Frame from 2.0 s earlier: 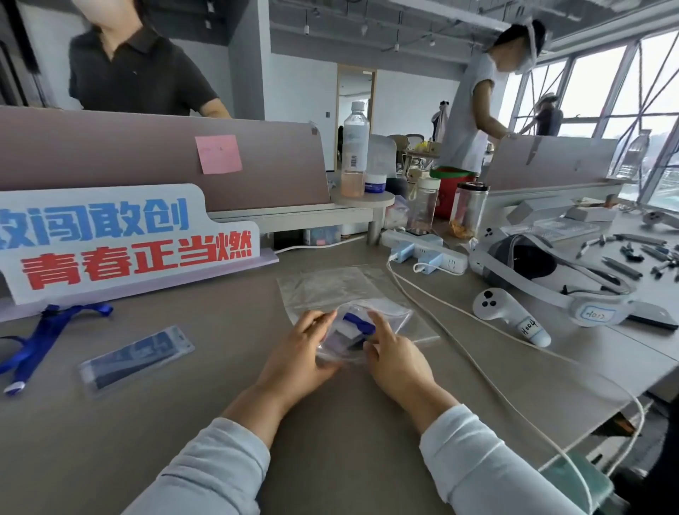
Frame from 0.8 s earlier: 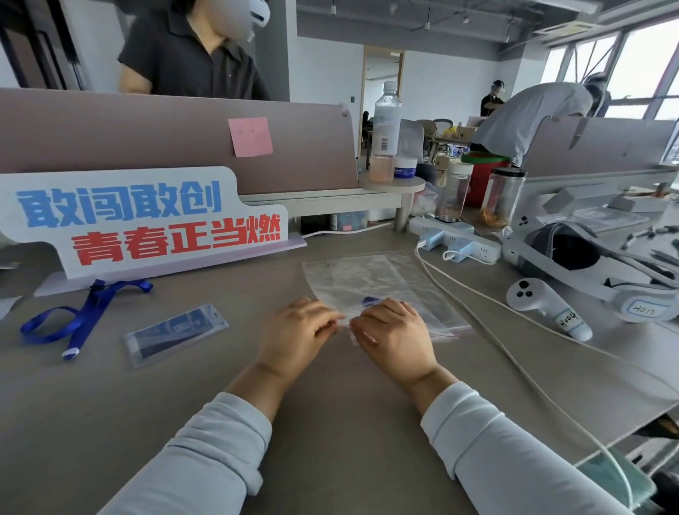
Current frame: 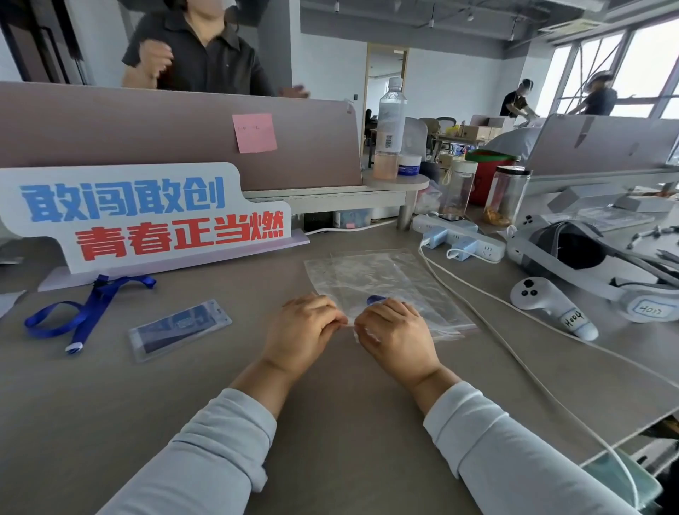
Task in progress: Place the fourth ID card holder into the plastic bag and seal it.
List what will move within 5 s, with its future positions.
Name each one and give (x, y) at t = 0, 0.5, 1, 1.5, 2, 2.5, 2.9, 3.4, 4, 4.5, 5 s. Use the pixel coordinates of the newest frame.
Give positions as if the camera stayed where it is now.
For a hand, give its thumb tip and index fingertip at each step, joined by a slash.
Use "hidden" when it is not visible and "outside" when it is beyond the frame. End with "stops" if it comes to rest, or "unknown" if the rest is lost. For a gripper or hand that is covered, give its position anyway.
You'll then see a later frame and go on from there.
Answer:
left hand: (346, 321)/(344, 327) (349, 324)/(349, 324) (337, 310)/(337, 311) (346, 317)/(347, 321) (342, 317)/(346, 301) (336, 306)/(332, 312) (347, 316)/(344, 319) (347, 320)/(347, 310) (343, 319)/(344, 314) (351, 335)/(350, 328) (345, 325)/(346, 330)
right hand: (359, 319)/(362, 328) (359, 319)/(359, 325) (368, 314)/(367, 319) (364, 317)/(363, 323) (366, 314)/(365, 320) (368, 314)/(367, 318) (365, 317)/(365, 325) (371, 315)/(371, 323) (373, 315)/(374, 323) (372, 325)/(373, 329) (372, 322)/(374, 327)

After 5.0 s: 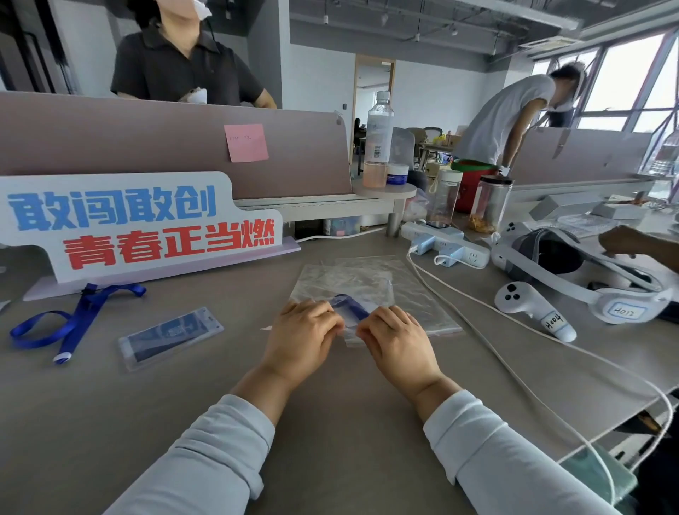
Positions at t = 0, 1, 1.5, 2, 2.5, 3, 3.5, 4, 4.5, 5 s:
clear zip bag with ID card holder and lanyard: (342, 301) (343, 311) (344, 319) (344, 324) (314, 353) (329, 347) (322, 346) (320, 353) (152, 367) outside
left hand: (336, 330)/(337, 335) (285, 339)/(289, 333) (275, 346)/(280, 342) (272, 328)/(276, 332) (228, 325)/(234, 323) (272, 334)/(257, 306) (262, 334)/(259, 338) (289, 349)/(254, 326) (89, 359)/(85, 340) outside
right hand: (363, 327)/(364, 332) (397, 349)/(395, 336) (415, 348)/(408, 338) (417, 338)/(415, 341) (389, 300)/(388, 295) (395, 309)/(387, 296) (370, 306)/(365, 312) (345, 340)/(371, 314) (208, 334)/(204, 322) outside

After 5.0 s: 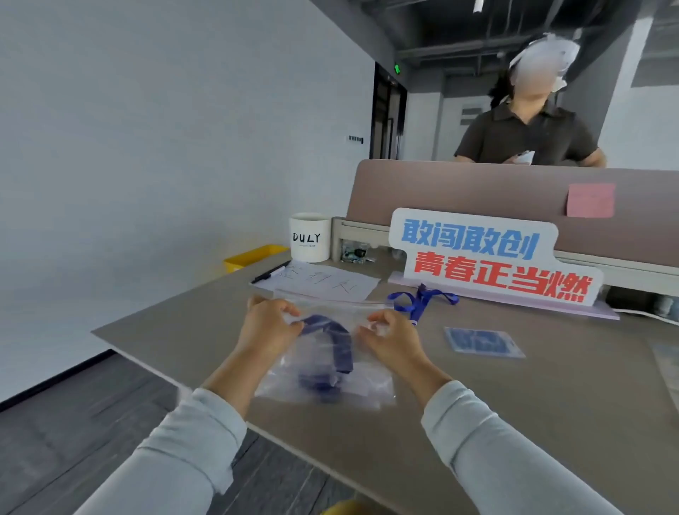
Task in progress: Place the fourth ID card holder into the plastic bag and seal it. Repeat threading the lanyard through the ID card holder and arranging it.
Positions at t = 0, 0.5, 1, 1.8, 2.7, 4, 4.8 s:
clear zip bag with ID card holder and lanyard: (330, 342) (321, 351) (332, 356) (305, 357) stops
clear ID card holder with blue card: (484, 342) (484, 342) (484, 342) (472, 345) hidden (403, 282) (475, 308)
blue lanyard: (418, 301) (418, 301) (418, 301) (418, 301) (418, 301) (441, 313) (580, 410)
left hand: (300, 322)/(296, 312) (295, 334)/(287, 337) (344, 302)/(338, 294) (474, 363)/(459, 343) (421, 322)/(429, 320) (382, 280)/(388, 271) (462, 305)/(457, 289)
right hand: (356, 327)/(366, 318) (339, 340)/(350, 330) (383, 320)/(383, 324) (499, 350)/(483, 349) (488, 334)/(476, 325) (432, 336)/(435, 333) (613, 413)/(604, 405)

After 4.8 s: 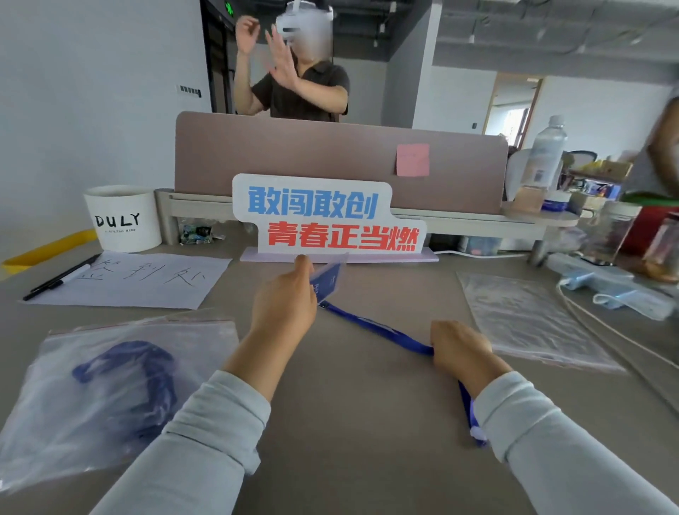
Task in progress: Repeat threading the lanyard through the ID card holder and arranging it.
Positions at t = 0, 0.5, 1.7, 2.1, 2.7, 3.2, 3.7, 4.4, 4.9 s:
clear ID card holder with blue card: (325, 281) (298, 271) (367, 322) (360, 327) (357, 312) (346, 299) (363, 374) (349, 314) (344, 291)
blue lanyard: (419, 347) (428, 354) (482, 361) (483, 363) (482, 361) (366, 326) (383, 333) (373, 300) (340, 292)
left hand: (312, 280)/(305, 263) (283, 275)/(282, 262) (343, 311)/(350, 306) (344, 312)/(344, 311) (344, 295)/(333, 299) (331, 281)/(333, 288) (372, 339)/(360, 333) (343, 286)/(331, 283) (319, 274)/(315, 274)
right hand: (441, 347)/(435, 340) (325, 314)/(328, 299) (382, 310)/(375, 306) (382, 316)/(377, 311) (358, 314)/(369, 319) (367, 337)/(366, 332) (398, 327)/(379, 329) (373, 308)/(383, 322) (359, 311)/(355, 309)

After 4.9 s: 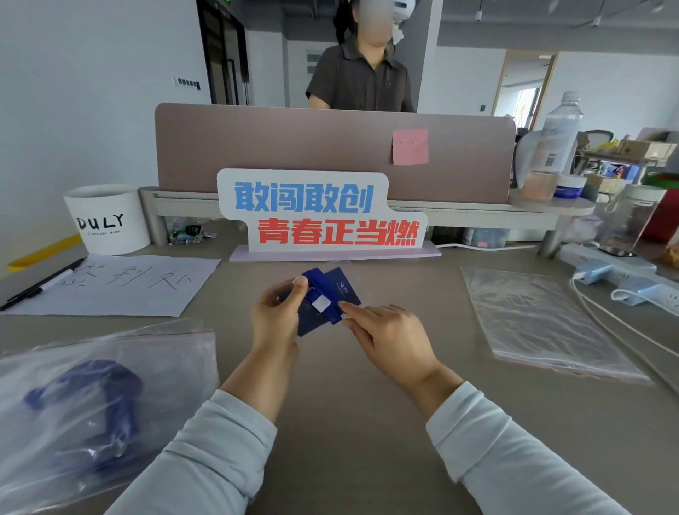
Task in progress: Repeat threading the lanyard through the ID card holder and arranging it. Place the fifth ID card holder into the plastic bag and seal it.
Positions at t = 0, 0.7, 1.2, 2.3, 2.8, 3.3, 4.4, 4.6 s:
clear ID card holder with blue card: (327, 299) (321, 295) (309, 290) (346, 377) (337, 336) (332, 315) (575, 346) (608, 360)
blue lanyard: (327, 297) (331, 312) (320, 311) (354, 353) (338, 323) (332, 309) (571, 339) (602, 353)
left hand: (303, 278)/(299, 278) (302, 279)/(306, 285) (286, 278)/(289, 286) (351, 340)/(346, 333) (334, 300)/(330, 300) (317, 288)/(317, 290) (496, 342)/(497, 337) (545, 366)/(541, 348)
right hand: (346, 320)/(342, 316) (346, 346)/(363, 344) (342, 353)/(351, 353) (391, 327)/(364, 319) (367, 315)/(353, 309) (335, 347)/(335, 324) (595, 343)/(594, 346) (630, 357)/(627, 347)

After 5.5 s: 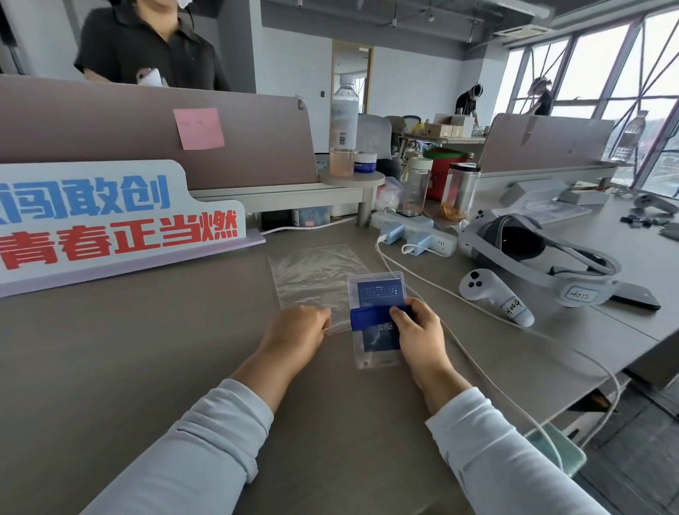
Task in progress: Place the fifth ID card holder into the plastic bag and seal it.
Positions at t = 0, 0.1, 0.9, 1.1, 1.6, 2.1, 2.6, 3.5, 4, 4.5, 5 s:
clear ID card holder with blue card: (379, 320) (381, 318) (372, 328) (367, 312) (325, 303) (307, 303) (305, 304) (302, 305) (302, 305) (300, 306) (299, 309)
blue lanyard: (376, 316) (377, 314) (365, 331) (360, 314) (324, 298) (308, 298) (306, 298) (303, 300) (302, 300) stops
clear zip bag: (320, 285) (320, 286) (325, 278) (320, 281) (302, 290) (297, 288) (291, 291) stops
left hand: (320, 320)/(324, 319) (316, 322)/(322, 321) (330, 317)/(330, 274) (335, 322)/(336, 278) (309, 331)/(339, 296) (285, 331)/(297, 302) (284, 331)/(287, 328) (287, 322)/(292, 325) (282, 317)/(285, 323) (285, 323)/(288, 328) (288, 321)/(288, 320)
right hand: (394, 309)/(387, 302) (395, 308)/(390, 300) (390, 318)/(393, 306) (388, 307)/(377, 299) (349, 312)/(339, 320) (330, 313)/(329, 322) (311, 345)/(311, 318) (301, 318)/(303, 328) (304, 315)/(306, 324) stops

